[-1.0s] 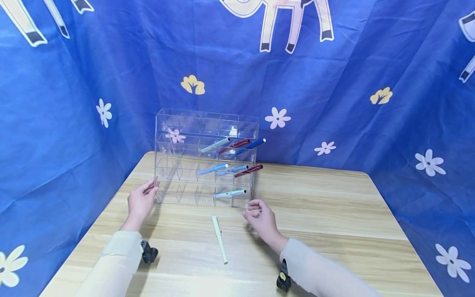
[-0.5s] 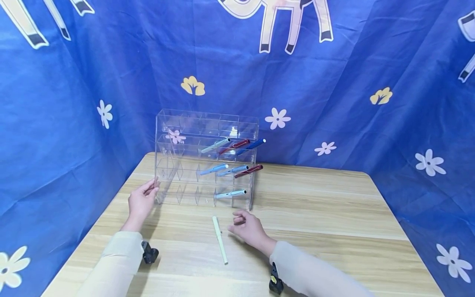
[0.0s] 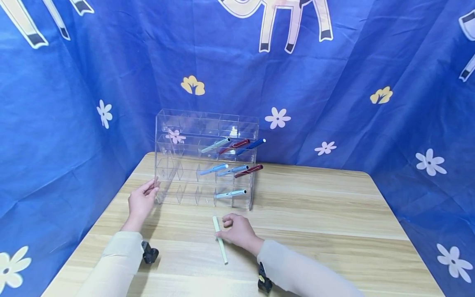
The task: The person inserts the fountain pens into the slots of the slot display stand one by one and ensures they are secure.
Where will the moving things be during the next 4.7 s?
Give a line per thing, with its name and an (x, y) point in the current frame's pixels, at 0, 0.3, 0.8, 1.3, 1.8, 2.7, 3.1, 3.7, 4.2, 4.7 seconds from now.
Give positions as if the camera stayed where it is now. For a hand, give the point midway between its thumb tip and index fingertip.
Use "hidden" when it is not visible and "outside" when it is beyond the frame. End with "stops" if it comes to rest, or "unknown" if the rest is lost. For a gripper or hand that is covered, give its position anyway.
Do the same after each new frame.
pale green fountain pen: (220, 239) (220, 239) (217, 238) (212, 228) (228, 220) (264, 191) (261, 187) (250, 190) (246, 192) (246, 194)
right hand: (206, 229) (202, 233) (198, 234) (198, 220) (217, 214) (255, 187) (253, 186) (241, 188) (238, 191) (236, 194)

